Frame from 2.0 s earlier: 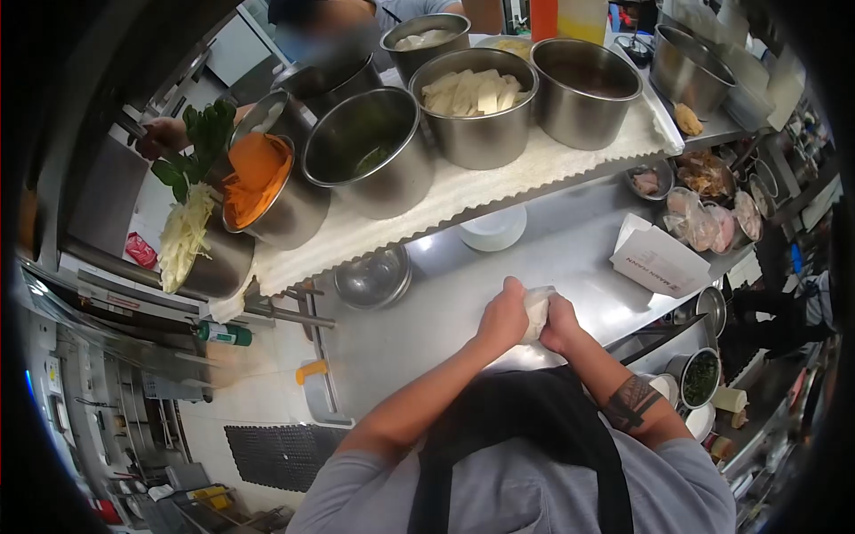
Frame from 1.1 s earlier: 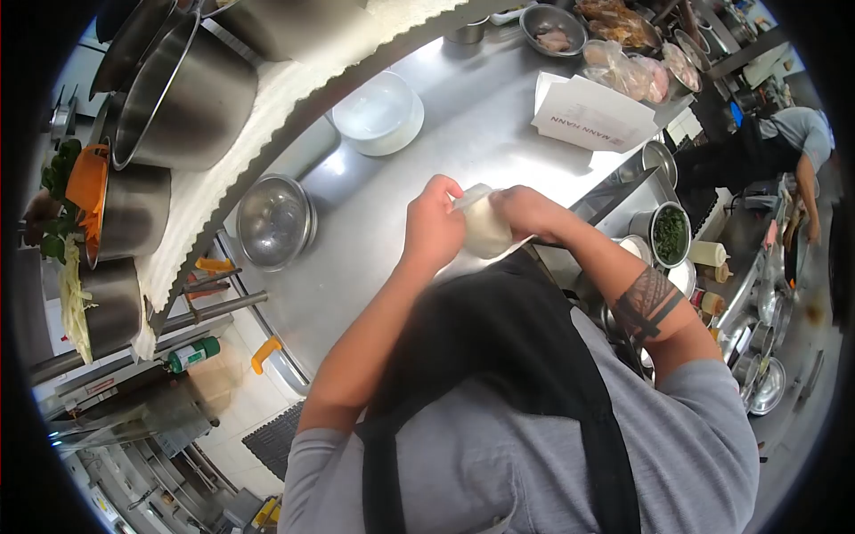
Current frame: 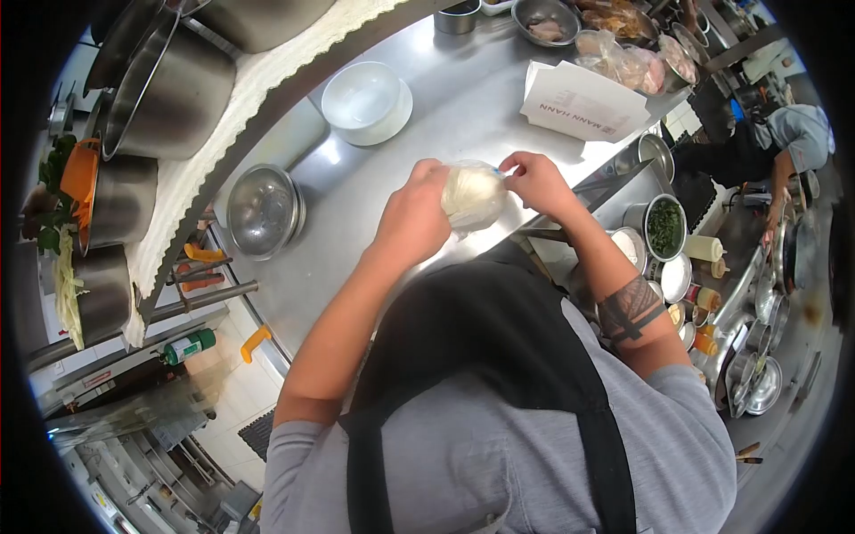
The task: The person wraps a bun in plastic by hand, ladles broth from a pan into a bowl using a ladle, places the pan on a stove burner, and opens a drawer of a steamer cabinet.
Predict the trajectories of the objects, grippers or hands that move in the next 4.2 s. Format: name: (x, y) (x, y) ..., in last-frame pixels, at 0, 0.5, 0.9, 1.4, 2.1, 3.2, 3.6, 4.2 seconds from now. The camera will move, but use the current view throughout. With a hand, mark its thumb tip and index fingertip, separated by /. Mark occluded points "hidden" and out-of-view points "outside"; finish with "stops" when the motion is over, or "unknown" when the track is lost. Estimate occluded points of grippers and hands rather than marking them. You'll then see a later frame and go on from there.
white bun in clear plastic bag: (472, 196) (400, 217) (411, 215) (389, 218) (392, 219) (398, 223) stops
left hand: (429, 212)/(445, 174) (359, 229)/(376, 184) (383, 199)/(379, 162) (450, 230)/(421, 177) (449, 236)/(450, 219) (434, 234)/(451, 233) (438, 249)/(444, 249) (419, 258)/(431, 253)
right hand: (511, 184)/(506, 177) (446, 203)/(451, 198) (475, 190)/(475, 177) (461, 198)/(459, 190) (461, 245)/(443, 205) (463, 260)/(453, 257) (424, 250)/(429, 262) (445, 258)/(442, 253)

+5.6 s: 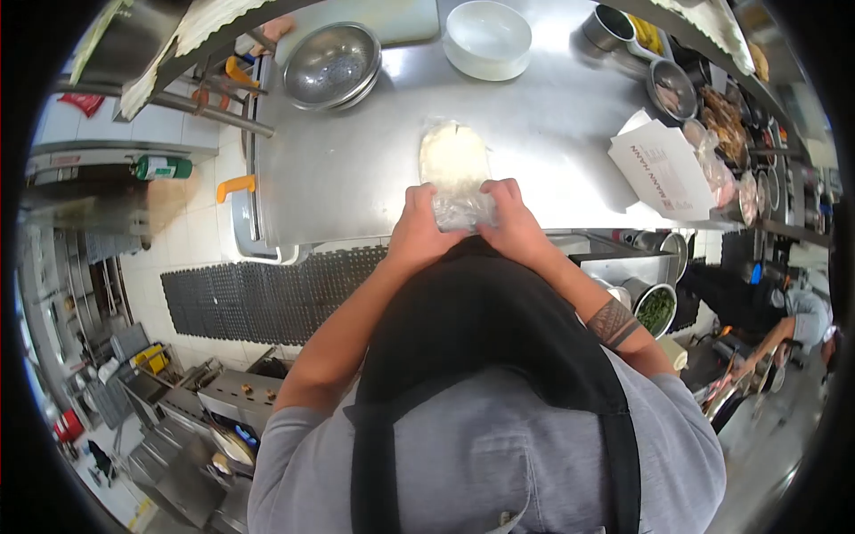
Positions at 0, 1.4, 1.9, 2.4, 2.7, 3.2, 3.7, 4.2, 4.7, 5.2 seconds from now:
white bun in clear plastic bag: (454, 160) (459, 167) (452, 162) (449, 170) (445, 165) (446, 174) (445, 177) stops
left hand: (453, 218)/(433, 193) (420, 234)/(437, 208) (424, 222)/(442, 196) (435, 191)/(436, 192) (428, 198)/(434, 189) (411, 210)/(411, 201) (421, 215)/(414, 210) (412, 214)/(420, 208) (412, 218)/(413, 209) (426, 221)/(430, 229)
right hand: (481, 225)/(488, 189) (497, 210)/(496, 214) (493, 197)/(489, 204) (492, 214)/(487, 190) (479, 215)/(455, 180) (479, 198)/(478, 205) (476, 200)/(476, 208) (476, 218)/(472, 213) (478, 223)/(470, 214) (471, 225)/(478, 230)

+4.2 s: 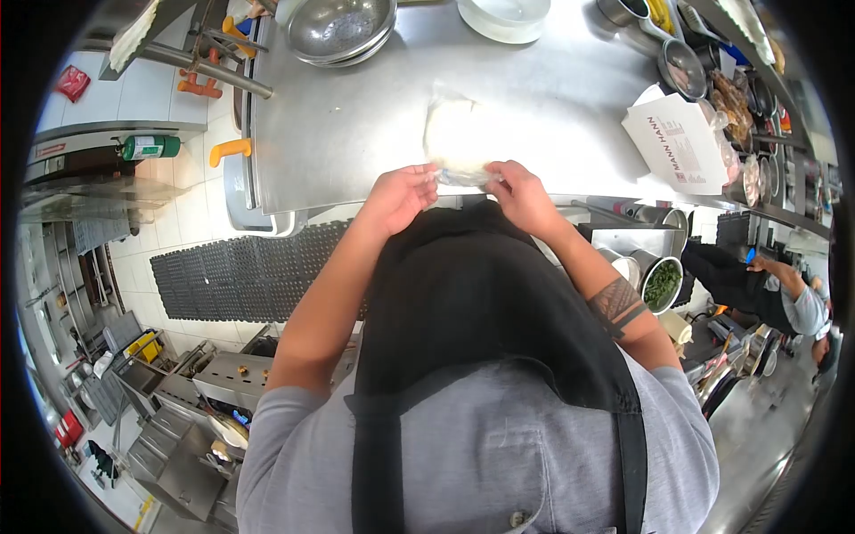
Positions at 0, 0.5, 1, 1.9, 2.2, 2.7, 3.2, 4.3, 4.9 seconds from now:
left hand: (427, 173)/(435, 167) (429, 176)/(429, 168) (442, 181)/(446, 189) (454, 195)/(460, 193) (450, 204)/(454, 198) (444, 200)/(447, 200) (442, 189)/(439, 203) (433, 186)/(432, 183) (434, 194)/(429, 192)
right hand: (497, 178)/(493, 173) (501, 183)/(493, 173) (488, 187)/(497, 192) (451, 184)/(463, 195) (448, 186)/(459, 200) (447, 192)/(451, 194) (455, 205)/(446, 192) (454, 189)/(451, 179) (466, 197)/(463, 203)

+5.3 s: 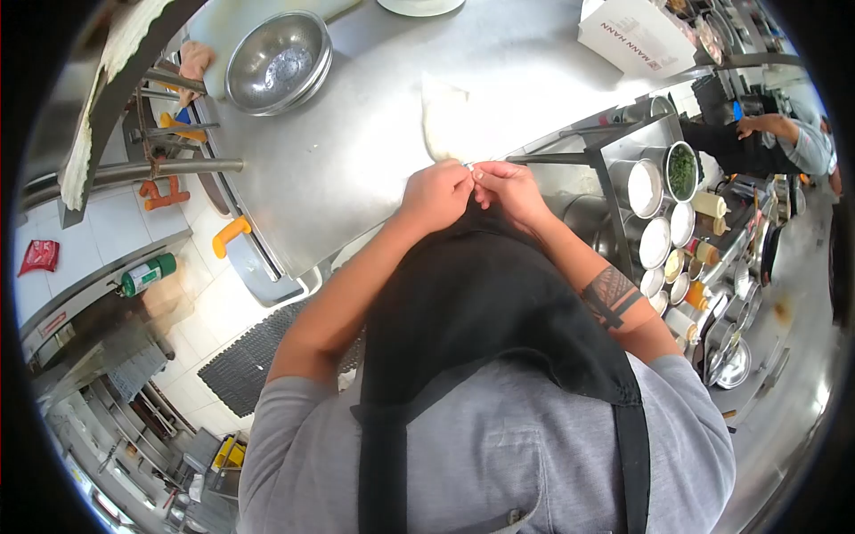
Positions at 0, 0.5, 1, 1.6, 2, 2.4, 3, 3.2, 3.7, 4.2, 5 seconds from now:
white bun in clear plastic bag: (453, 125) (468, 121) (476, 123) (476, 124) (477, 118) (475, 118) (470, 121) (463, 124) (458, 121) (467, 126) (465, 122)
left hand: (470, 179)/(465, 185) (483, 176)/(478, 171) (473, 181)/(488, 175) (484, 174)/(486, 167) (485, 172)/(492, 167) (483, 171)/(487, 168) (481, 171)/(480, 170) (477, 171)/(476, 170) (473, 173)/(469, 169) (457, 166)/(452, 157) (469, 165)/(466, 162)
right hand: (477, 174)/(470, 174) (485, 176)/(481, 170) (491, 175)/(482, 171) (488, 177)/(487, 169) (486, 173)/(479, 167) (489, 168)/(487, 166) (484, 172)/(480, 169) (484, 170)/(479, 167) (481, 167)/(477, 168) (489, 167)/(493, 166) (494, 157)/(495, 161)

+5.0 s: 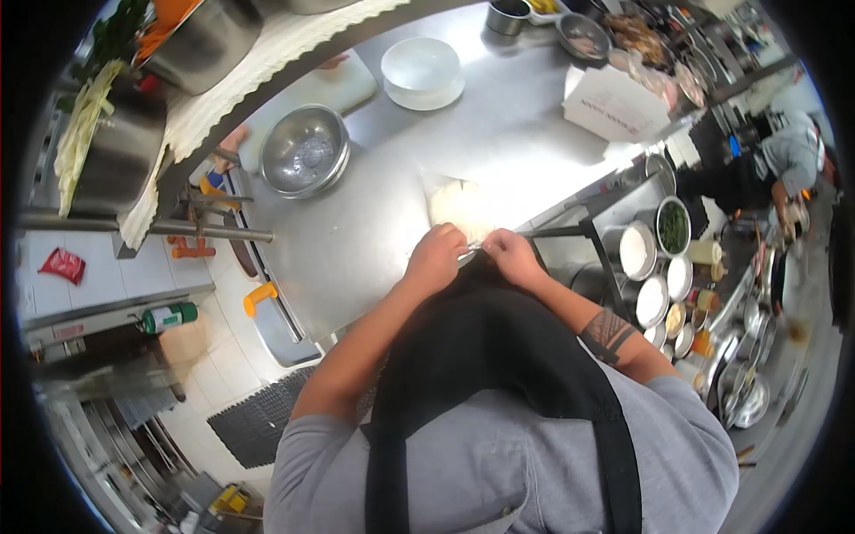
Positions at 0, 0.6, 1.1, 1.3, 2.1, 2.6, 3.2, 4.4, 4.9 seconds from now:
white bun in clear plastic bag: (461, 211) (463, 155) (380, 59) (354, 63) hidden hidden hidden hidden hidden
frying pan with black handle: hidden hidden outside outside outside outside outside outside (343, 489)
long metal ladle with wooden handle: hidden hidden hidden outside outside outside outside outside (360, 531)
left hand: (464, 249)/(461, 247) (475, 171)/(442, 159) (468, 336)/(458, 338) (466, 382)/(465, 380) (381, 453)/(386, 446) (359, 477)/(364, 470) (336, 497)/(339, 491) (275, 511)/(276, 504) (258, 469)/(256, 459)
right hand: (488, 240)/(489, 244) (479, 140)/(464, 134) (388, 74)/(373, 54) (364, 72)/(349, 50) (296, 420)/(289, 417) (303, 529)/(304, 520) outside outside outside

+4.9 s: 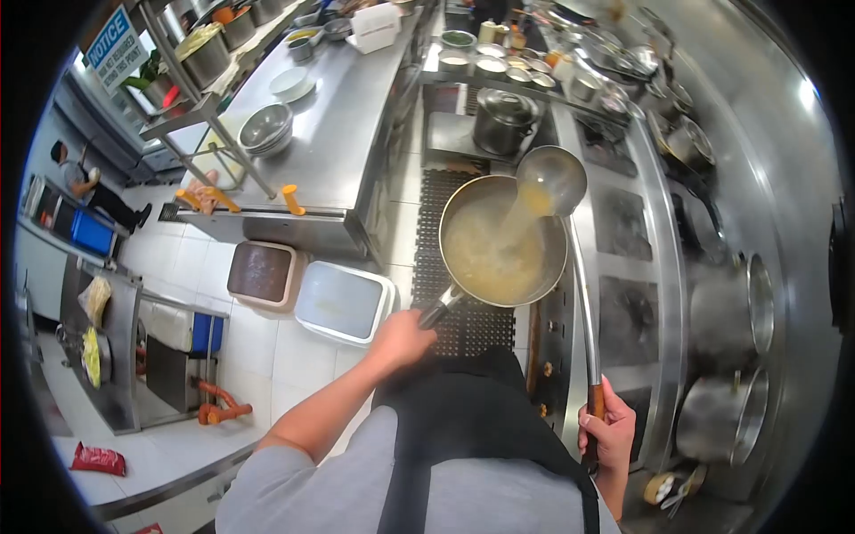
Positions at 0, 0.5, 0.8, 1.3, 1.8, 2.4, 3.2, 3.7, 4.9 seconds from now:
frying pan with black handle: (502, 242) (426, 133) (385, 82) (323, 66) (285, 83) (287, 88) stops
long metal ladle with wooden handle: (583, 287) (489, 141) (451, 71) (392, 34) (349, 31) outside (333, 19) (333, 48) (347, 26)
left hand: (431, 333)/(420, 333) (409, 213)/(401, 222) (398, 148)/(389, 158) (354, 102)/(349, 111) (336, 88)/(336, 99) (352, 72)/(360, 77) (361, 72)/(367, 77) (363, 75)/(369, 80) (358, 77)/(365, 84)
right hand: (584, 419)/(599, 374) (566, 199)/(553, 164) (524, 84)/(502, 62) (444, 21)/(425, 17) outside/(376, 6) outside (350, 6)/(348, 10) (377, 35)/(363, 37) outside/(368, 5)

